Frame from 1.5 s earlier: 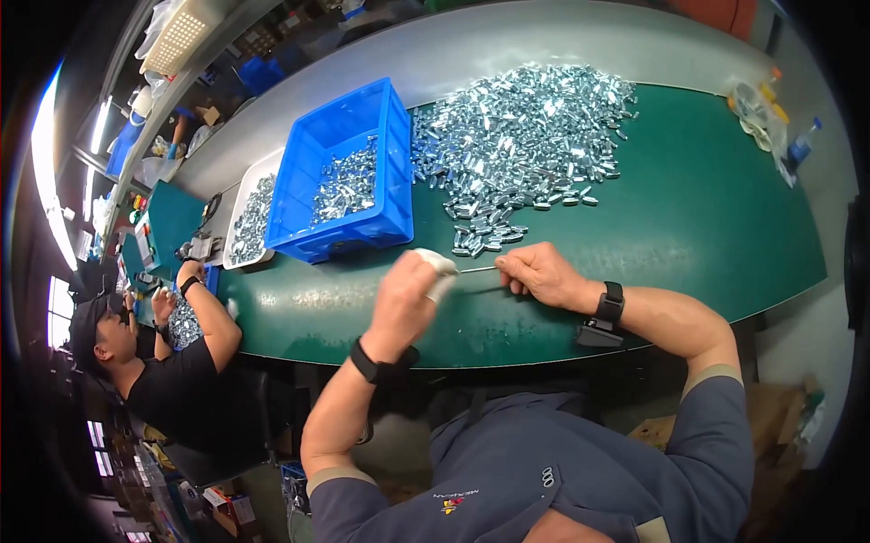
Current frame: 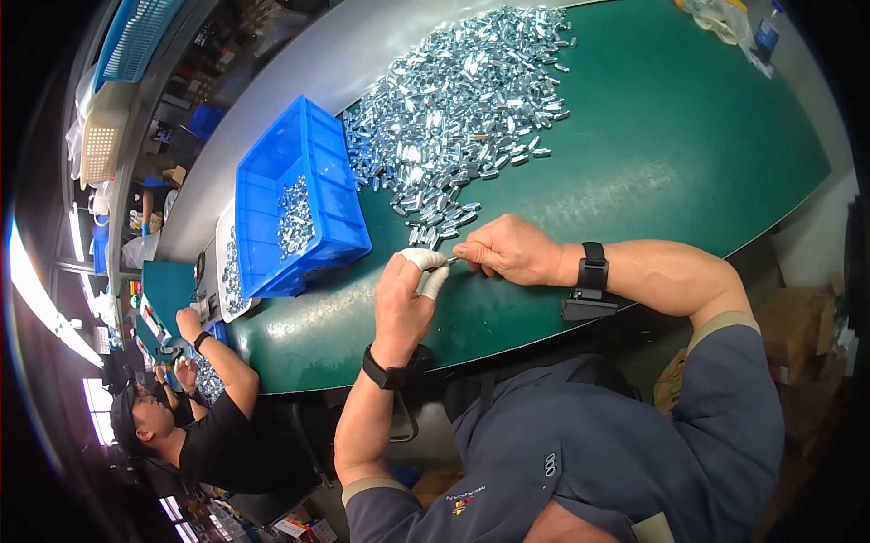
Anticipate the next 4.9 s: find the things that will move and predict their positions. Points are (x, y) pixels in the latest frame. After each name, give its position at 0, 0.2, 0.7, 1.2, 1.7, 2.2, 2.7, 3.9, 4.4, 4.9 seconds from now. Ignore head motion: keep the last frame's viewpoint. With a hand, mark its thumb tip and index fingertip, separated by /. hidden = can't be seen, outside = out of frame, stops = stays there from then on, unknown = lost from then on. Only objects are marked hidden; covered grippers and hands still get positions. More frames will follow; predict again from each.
thin metal rod tool: (453, 259) (455, 218) (465, 228) (470, 227) (465, 234) (470, 246) (457, 247) (461, 264) (450, 238) (447, 236)
small silver metal sleeve: hidden hidden hidden (426, 247) (441, 245) (448, 252) (437, 252) (453, 269) hidden hidden
left hand: (444, 271)/(438, 261) (361, 259)/(353, 253) (421, 246)/(420, 231) (433, 254)/(421, 240) (445, 259)/(437, 253) (449, 261)/(440, 253) (441, 262)/(434, 252) (460, 279)/(455, 265) (378, 271)/(369, 262) (418, 246)/(413, 232)
right hand: (456, 247)/(484, 270) (465, 215)/(481, 245) (478, 223)/(482, 236) (483, 223)/(488, 235) (484, 233)/(490, 240) (485, 245)/(494, 248) (478, 244)/(489, 250) (461, 258)/(490, 268) (463, 226)/(481, 248) (463, 229)/(465, 238)

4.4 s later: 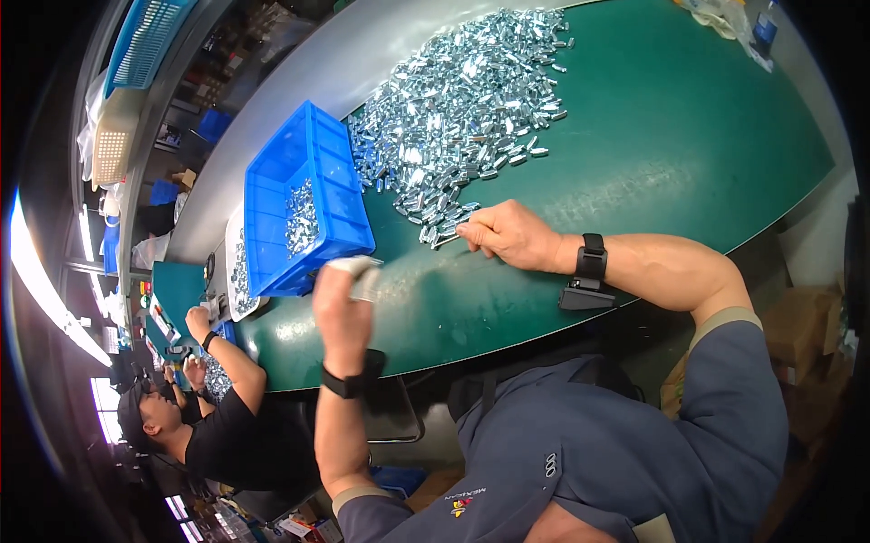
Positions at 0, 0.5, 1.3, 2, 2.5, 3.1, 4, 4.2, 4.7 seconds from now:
thin metal rod tool: (447, 239) (445, 237) (453, 236) (450, 223) (447, 219) (479, 216) (485, 215) stops
small silver metal sleeve: hidden (419, 238) (443, 244) hidden hidden hidden hidden hidden hidden
small silver metal sleeve: hidden hidden hidden hidden (401, 244) (414, 280) (399, 311) (402, 309) hidden
left hand: (377, 271)/(368, 263) (418, 247)/(413, 233) (444, 261)/(440, 246) (286, 234)/(275, 221) (409, 249)/(402, 237) (424, 286)/(416, 282) (407, 305)/(399, 302) (409, 306)/(400, 300) (232, 325)/(217, 319)
right hand: (460, 227)/(478, 249) (460, 230)/(463, 239) (459, 221)/(474, 247) (464, 208)/(477, 238) (459, 200)/(472, 230) (487, 203)/(496, 228) (497, 208)/(504, 225) stops

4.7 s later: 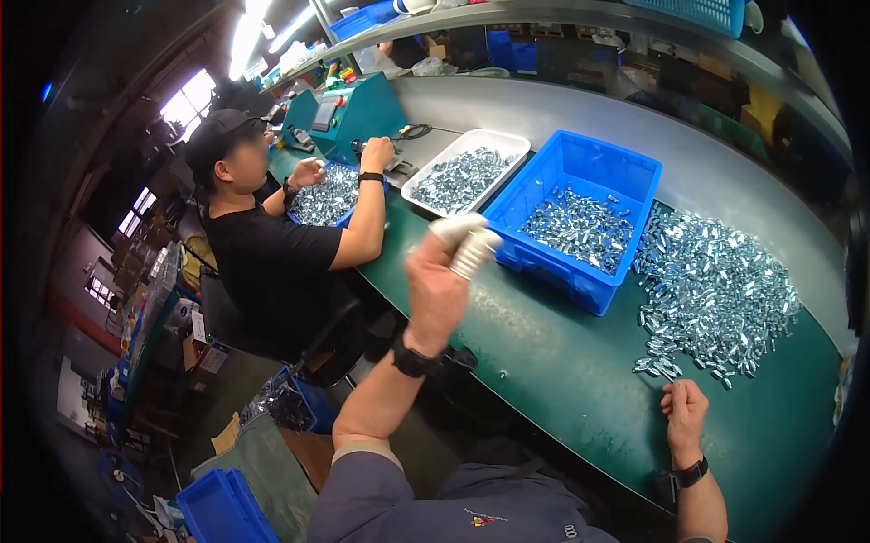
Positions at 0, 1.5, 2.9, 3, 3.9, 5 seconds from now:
thin metal rod tool: (667, 379) (642, 400) (648, 396) (648, 392) (653, 364) (648, 376)
left hand: (480, 236)/(468, 212) (641, 389)/(638, 389) (638, 395)/(641, 388) (639, 393)/(641, 386) (584, 231)/(582, 214) (604, 358)/(622, 346)
right hand: (679, 382)/(666, 393) (641, 406)/(639, 418) (655, 393)/(648, 409) (659, 389)/(651, 404) (674, 364)/(664, 374) (670, 374)/(660, 384)

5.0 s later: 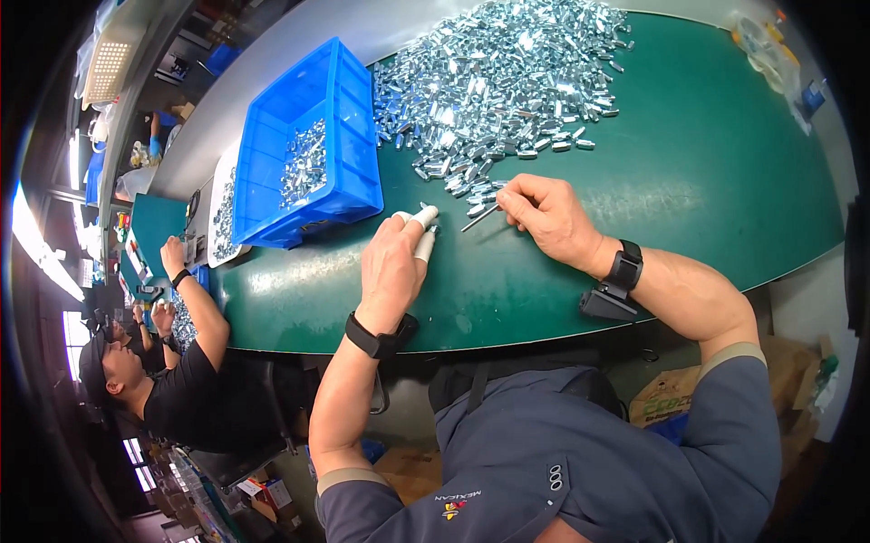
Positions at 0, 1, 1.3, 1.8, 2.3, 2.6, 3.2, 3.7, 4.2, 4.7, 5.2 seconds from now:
thin metal rod tool: (480, 217) (479, 213) (478, 212) (484, 234) (474, 206) (473, 215) (474, 228) (489, 181) (492, 177) (478, 203) (476, 209)
small silver metal sleeve: (434, 227) (453, 230) (450, 228) (475, 240) (279, 195) hidden hidden hidden hidden hidden hidden
small silver metal sleeve: (424, 206) (424, 206) (424, 206) (424, 206) (424, 206) (427, 210) (458, 230) hidden hidden hidden hidden
small silver metal sleeve: hidden hidden hidden hidden hidden hidden hidden hidden (483, 202) (445, 211) (456, 216)
left hand: (428, 238)/(433, 212) (442, 236)/(439, 222) (439, 235)/(436, 221) (460, 243)/(455, 227) (296, 208)/(282, 194) (419, 223)/(421, 202) (459, 240)/(454, 227) (337, 214)/(327, 198) (468, 229)/(476, 204) (435, 215)/(431, 196) (449, 219)/(442, 206)

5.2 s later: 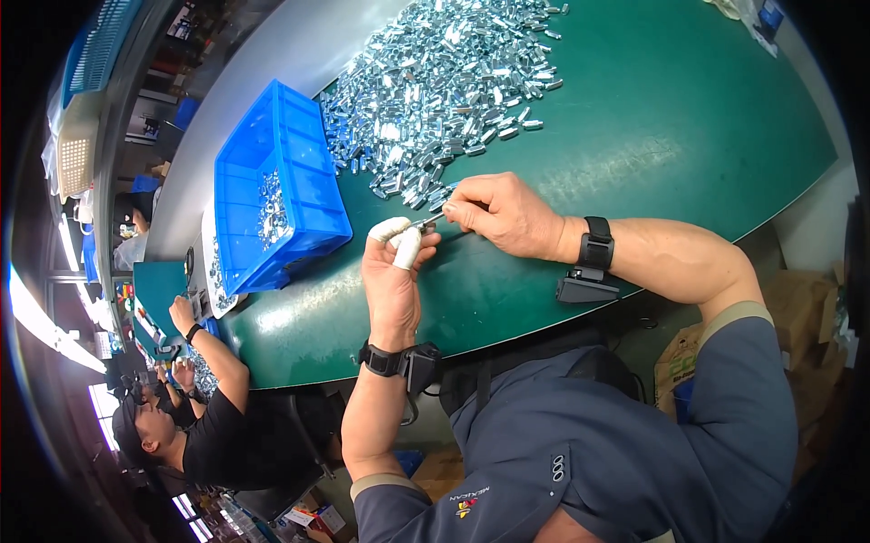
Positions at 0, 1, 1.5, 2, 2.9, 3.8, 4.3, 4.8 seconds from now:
thin metal rod tool: (434, 217) (433, 207) (433, 201) (431, 219) (434, 196) (432, 213) (432, 196) (431, 203)
small silver metal sleeve: hidden hidden (386, 223) (410, 229) hidden hidden hidden hidden
left hand: (413, 232)/(405, 220) (261, 220)/(245, 207) (385, 224)/(377, 210) (410, 237)/(402, 225) (291, 208)/(281, 196) (414, 231)/(409, 217) (334, 243)/(323, 231) (383, 208)/(385, 185)

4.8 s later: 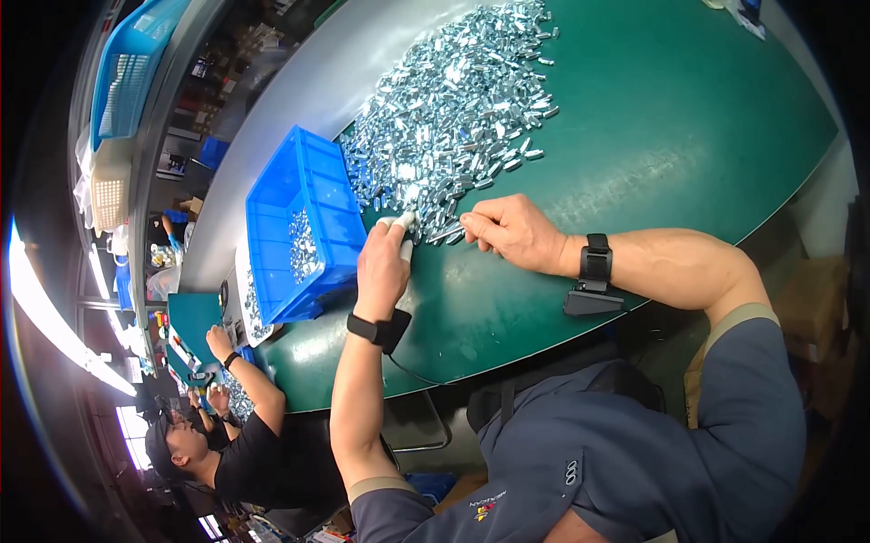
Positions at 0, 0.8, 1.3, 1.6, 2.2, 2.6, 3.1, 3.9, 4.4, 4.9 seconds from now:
thin metal rod tool: (447, 233) (455, 256) (472, 255) (475, 229) (459, 223) (468, 228) (465, 239) (469, 204) (484, 222) (431, 230)
small silver metal sleeve: (411, 228) (437, 266) (459, 266) hidden hidden hidden hidden hidden hidden hidden
small silver metal sleeve: hidden hidden hidden hidden (426, 234) (430, 231) (439, 254) hidden hidden hidden
small silver metal sleeve: hidden hidden hidden hidden hidden hidden hidden hidden (440, 238) (417, 263)
left hand: (406, 240)/(406, 218) (435, 274)/(429, 264) (456, 275)/(449, 266) (337, 271)/(324, 263) (429, 243)/(420, 228) (432, 244)/(425, 236) (444, 258)/(435, 252) (399, 270)/(394, 262) (438, 250)/(432, 230) (416, 276)/(412, 253)
right hand: (464, 218)/(476, 242) (468, 241)/(481, 251) (477, 249)/(491, 262) (487, 210)/(499, 232) (475, 208)/(483, 232) (479, 214)/(490, 234) (481, 226)/(492, 239) (484, 197)/(491, 217) (485, 201)/(495, 211) (437, 214)/(444, 220)

